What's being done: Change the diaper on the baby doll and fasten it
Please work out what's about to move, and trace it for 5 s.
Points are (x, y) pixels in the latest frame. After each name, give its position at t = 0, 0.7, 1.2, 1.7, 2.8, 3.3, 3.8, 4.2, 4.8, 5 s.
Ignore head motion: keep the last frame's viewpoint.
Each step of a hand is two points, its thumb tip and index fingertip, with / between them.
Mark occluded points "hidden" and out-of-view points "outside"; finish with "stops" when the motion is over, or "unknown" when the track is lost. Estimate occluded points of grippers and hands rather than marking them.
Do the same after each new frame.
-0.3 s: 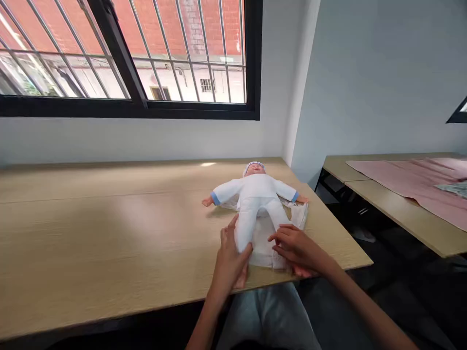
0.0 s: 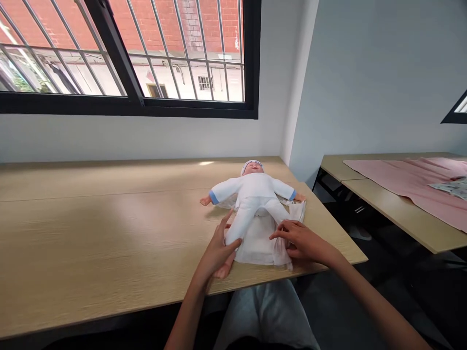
white diaper with colorful waistband: (260, 238) (259, 235) (265, 219) (260, 191) (260, 198) stops
left hand: (240, 240)/(231, 214) (239, 242)/(244, 224) (248, 238)/(251, 221) (247, 183)/(248, 188) unknown
right hand: (289, 250)/(272, 242) (286, 242)/(275, 243) (281, 211)/(280, 217) (273, 171)/(275, 182) (273, 185)/(271, 187) (273, 183)/(271, 185) (274, 183)/(275, 191) (284, 175)/(281, 186) (270, 183)/(265, 179) (267, 186)/(259, 180)

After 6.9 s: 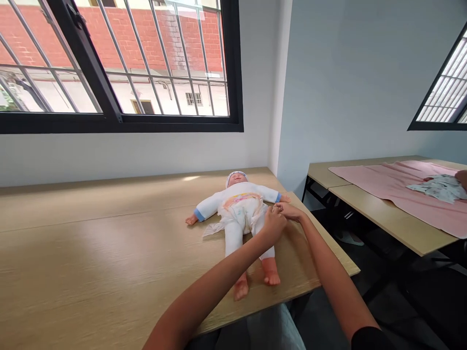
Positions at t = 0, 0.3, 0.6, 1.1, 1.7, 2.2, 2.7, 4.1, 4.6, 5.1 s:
left hand: (284, 220)/(290, 225) (268, 204)/(270, 205) (268, 198)/(270, 196) (266, 216)/(263, 210) (265, 211)/(260, 200) (262, 211)/(261, 208) (264, 211)/(262, 204) (222, 230)/(218, 222) (226, 208)/(222, 211) (219, 219)/(216, 215)
right hand: (274, 217)/(275, 213) (274, 212)/(277, 210) (277, 206)/(277, 204) (272, 198)/(278, 196) (253, 192)/(260, 188) (251, 195)/(260, 191) (260, 181)/(259, 188) (263, 187)/(266, 191) (263, 189)/(266, 192) (232, 198)/(233, 199)

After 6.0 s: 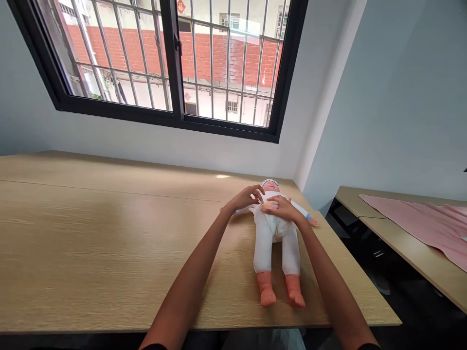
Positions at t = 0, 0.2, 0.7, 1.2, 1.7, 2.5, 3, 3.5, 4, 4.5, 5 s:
left hand: (258, 203)/(263, 197) (263, 206)/(267, 202) (274, 207)/(270, 200) (277, 208)/(270, 201) (268, 200)/(264, 201) (272, 209)/(271, 207) (235, 209)/(234, 205) (229, 215)/(229, 213) (232, 201)/(228, 204) (234, 205)/(228, 207) (237, 201)/(225, 206)
right hand: (262, 210)/(265, 201) (263, 213)/(266, 201) (264, 213)/(266, 201) (269, 207)/(272, 196) (301, 202)/(298, 203) (291, 206)/(288, 208) (307, 213)/(307, 209) (313, 220)/(314, 217) (315, 218)/(317, 216) stops

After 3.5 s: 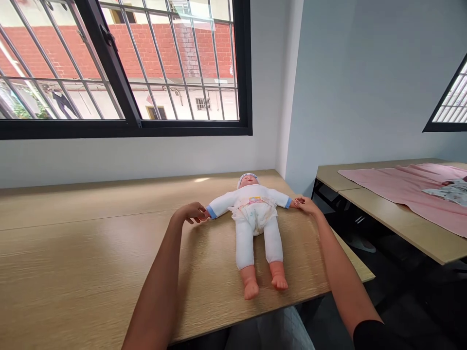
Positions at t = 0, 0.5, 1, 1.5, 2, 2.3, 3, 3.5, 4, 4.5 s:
left hand: (207, 220)/(207, 217) (206, 205)/(205, 208) (209, 208)/(205, 212) (211, 204)/(201, 212) (207, 209)/(200, 212) (207, 215)/(200, 215) (204, 215)/(200, 213) (201, 215)/(201, 213) (200, 219)/(201, 217) (206, 216)/(201, 218)

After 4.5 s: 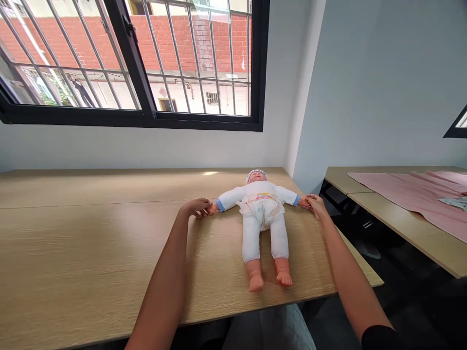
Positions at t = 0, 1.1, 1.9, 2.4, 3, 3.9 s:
left hand: (215, 208)/(210, 209) (222, 200)/(219, 199) (232, 200)/(226, 198) (229, 199)/(224, 198) (216, 200)/(210, 203) (224, 205)/(225, 199)
right hand: (305, 198)/(307, 196) (299, 198)/(299, 197) (286, 204)/(289, 195) (286, 203)/(288, 194) (294, 198)/(291, 194) (300, 196)/(296, 199)

